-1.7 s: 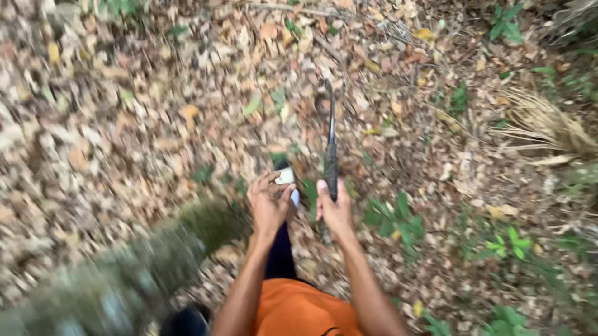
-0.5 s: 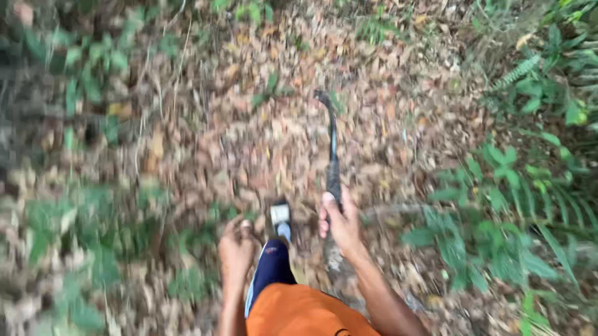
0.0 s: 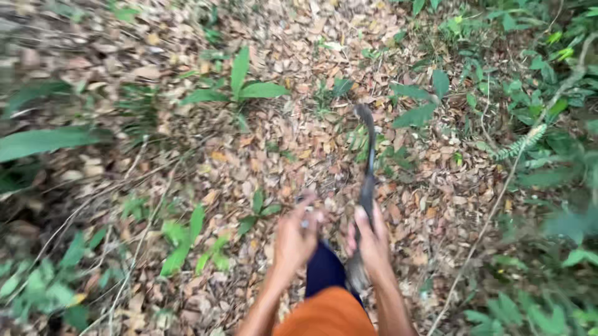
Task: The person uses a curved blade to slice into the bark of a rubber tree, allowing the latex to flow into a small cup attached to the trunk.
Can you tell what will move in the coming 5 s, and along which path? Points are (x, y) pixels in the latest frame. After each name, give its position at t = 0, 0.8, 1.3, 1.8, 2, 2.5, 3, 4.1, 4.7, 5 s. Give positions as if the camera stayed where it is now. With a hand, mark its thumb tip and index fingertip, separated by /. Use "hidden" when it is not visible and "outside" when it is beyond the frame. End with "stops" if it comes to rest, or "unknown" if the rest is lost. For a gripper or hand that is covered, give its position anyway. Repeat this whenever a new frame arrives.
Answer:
curved tapping knife: (367, 191) outside outside outside outside outside outside outside outside outside
left hand: (314, 217)/(313, 198) outside outside outside outside outside outside outside outside outside
right hand: (360, 216)/(360, 208) outside outside outside outside outside outside outside outside outside

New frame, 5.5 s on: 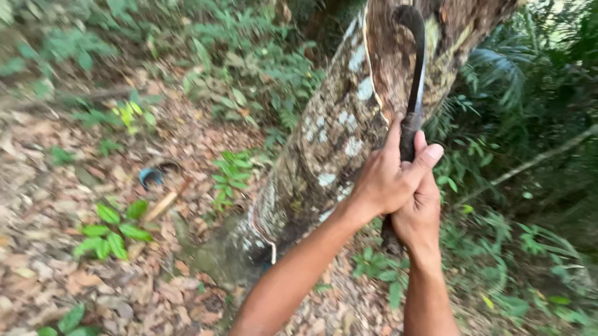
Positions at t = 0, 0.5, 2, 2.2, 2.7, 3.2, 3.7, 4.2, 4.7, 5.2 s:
curved tapping knife: (409, 129) (371, 71) (383, 76) (388, 77) (394, 95) (404, 64) (391, 64) (389, 81) (502, 221) (479, 278)
short strip of dried latex: hidden hidden hidden hidden hidden (365, 42) (364, 20) (368, 108) (376, 223) (388, 262)
left hand: (436, 150)/(400, 108) (385, 62)/(373, 37) (406, 39)/(411, 58) (419, 59)/(418, 87) (425, 70)/(407, 99) (366, 19)/outside (356, 16)/(362, 15) (364, 134)/(363, 140) (321, 175)/(319, 169) (369, 222)/(375, 212)
right hand: (398, 169)/(418, 135) (365, 82)/(384, 53) (390, 83)/(387, 100) (389, 78)/(390, 96) (405, 124)/(399, 148) (398, 83)/(426, 55) (382, 89)/(407, 60) (378, 104)/(399, 76) (448, 250)/(460, 247) (427, 277)/(433, 284)

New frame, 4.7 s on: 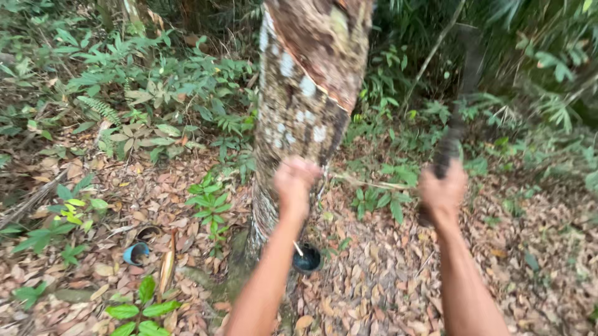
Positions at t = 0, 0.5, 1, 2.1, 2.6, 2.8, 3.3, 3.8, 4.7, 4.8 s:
curved tapping knife: (454, 131) (458, 179) (374, 214) (340, 107) (323, 82) (349, 97) (331, 83) (356, 95) (362, 101) (361, 101)
short strip of dried latex: (369, 182) (391, 204) (327, 245) hidden hidden hidden hidden hidden hidden hidden
left hand: (306, 170)/(303, 167) (362, 184)/(362, 173) (321, 248)/(323, 245) (273, 60)/(261, 43) (337, 50)/(324, 55) (357, 71)/(346, 94) (345, 63)/(333, 74) (371, 81)/(350, 89) (368, 88)/(348, 92) (375, 86)/(353, 90)
right hand: (429, 172)/(436, 165) (424, 199)/(430, 201) (359, 235)/(361, 227) (341, 138)/(348, 114) (322, 86)/(316, 60) (332, 87)/(318, 64) (331, 87)/(322, 58) (368, 113)/(357, 94) (379, 122)/(363, 98) (382, 119)/(367, 98)

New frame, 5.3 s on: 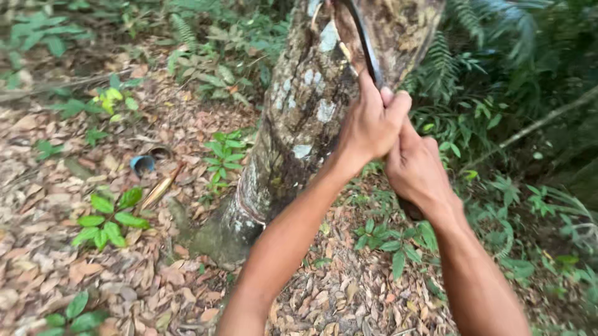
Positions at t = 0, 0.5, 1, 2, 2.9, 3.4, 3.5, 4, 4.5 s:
curved tapping knife: (381, 93) (382, 108) (419, 146) (400, 118) (381, 124) (408, 119) (415, 131) (423, 107) (428, 110)
left hand: (399, 94)/(369, 74) (401, 110)/(379, 83) (434, 131)/(415, 152) (312, 28)/(314, 27) (351, 82)/(355, 98) (431, 117)/(393, 116) (444, 121)/(394, 118) (388, 96)/(369, 83) (329, 58)/(326, 45)
right hand: (392, 142)/(388, 122) (388, 142)/(386, 121) (424, 178)/(399, 141) (401, 147)/(408, 106) (382, 149)/(386, 109) (417, 158)/(400, 142) (427, 159)/(411, 127) (436, 132)/(427, 96) (436, 129)/(422, 93)

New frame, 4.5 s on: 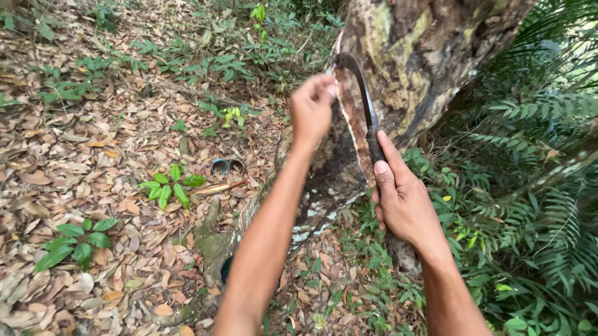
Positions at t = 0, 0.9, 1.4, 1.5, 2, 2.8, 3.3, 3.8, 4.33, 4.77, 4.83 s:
curved tapping knife: (376, 147) (386, 145) (404, 162) (402, 163) (403, 167) (503, 238) (451, 250) (409, 246) (440, 301) (439, 261) (453, 278)
long strip of dried latex: (349, 126) (349, 126) (350, 131) (350, 138) (368, 225) (420, 240) (399, 252) (403, 267) (414, 284) (388, 229) (386, 231)
left hand: (330, 90)/(332, 80) (408, 136)/(379, 130) (330, 92)/(328, 95) (327, 112)/(327, 117) (328, 211)/(330, 209) (360, 204)/(358, 215) (370, 247)/(366, 240) outside (402, 266)/(394, 269) (403, 272)/(404, 268) (380, 243)/(379, 236)
right hand: (374, 167)/(380, 133) (395, 177)/(395, 134) (407, 186)/(408, 147) (406, 186)/(407, 148) (387, 202)/(396, 197) (450, 262)/(459, 257) (417, 271)/(428, 266) (392, 274)/(396, 270) (413, 309)/(416, 313) (418, 260)/(419, 263) (430, 272)/(430, 274)

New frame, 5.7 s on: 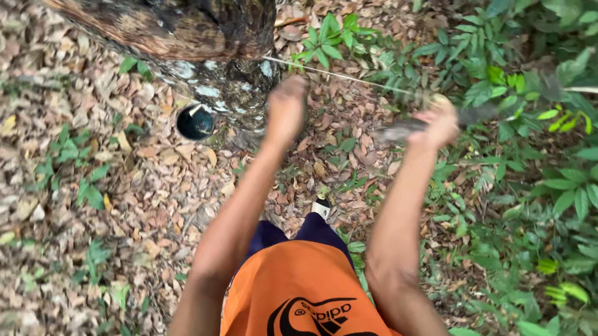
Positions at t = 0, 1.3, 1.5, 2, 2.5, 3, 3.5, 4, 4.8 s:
curved tapping knife: (472, 115) (354, 116) (318, 134) (263, 148) (250, 164) outside outside outside outside
long strip of dried latex: (350, 78) (326, 136) (290, 151) (208, 164) hidden hidden hidden hidden hidden
left hand: (306, 87)/(312, 80) (327, 138)/(333, 125) (282, 150)/(282, 140) (209, 162)/(209, 160) (201, 121)/(203, 119) outside outside outside outside
right hand: (443, 101)/(440, 99) (333, 132)/(337, 126) (304, 148)/(307, 145) (247, 154)/(252, 158) (224, 179)/(240, 164) outside outside outside (92, 57)/outside

